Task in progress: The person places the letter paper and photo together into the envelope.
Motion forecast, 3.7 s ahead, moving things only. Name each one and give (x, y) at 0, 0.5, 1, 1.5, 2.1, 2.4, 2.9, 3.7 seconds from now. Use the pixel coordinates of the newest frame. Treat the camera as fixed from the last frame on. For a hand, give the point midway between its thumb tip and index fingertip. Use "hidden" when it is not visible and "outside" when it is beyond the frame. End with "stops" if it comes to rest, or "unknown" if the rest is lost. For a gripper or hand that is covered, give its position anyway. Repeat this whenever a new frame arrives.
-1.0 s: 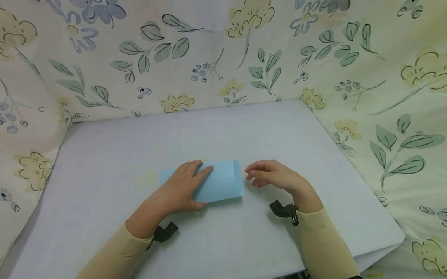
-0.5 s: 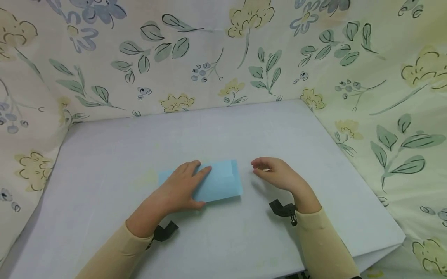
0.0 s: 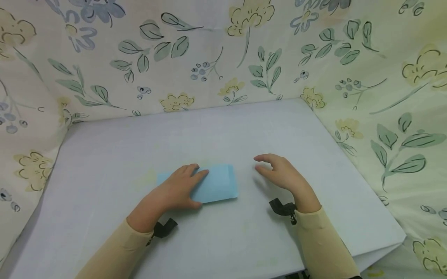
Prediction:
light blue envelope: (198, 186) (196, 187) (196, 187) (195, 188) (195, 188) (193, 182) (192, 176) (192, 176)
left hand: (203, 188) (203, 189) (202, 192) (194, 194) (189, 192) (190, 186) (187, 182) (189, 186)

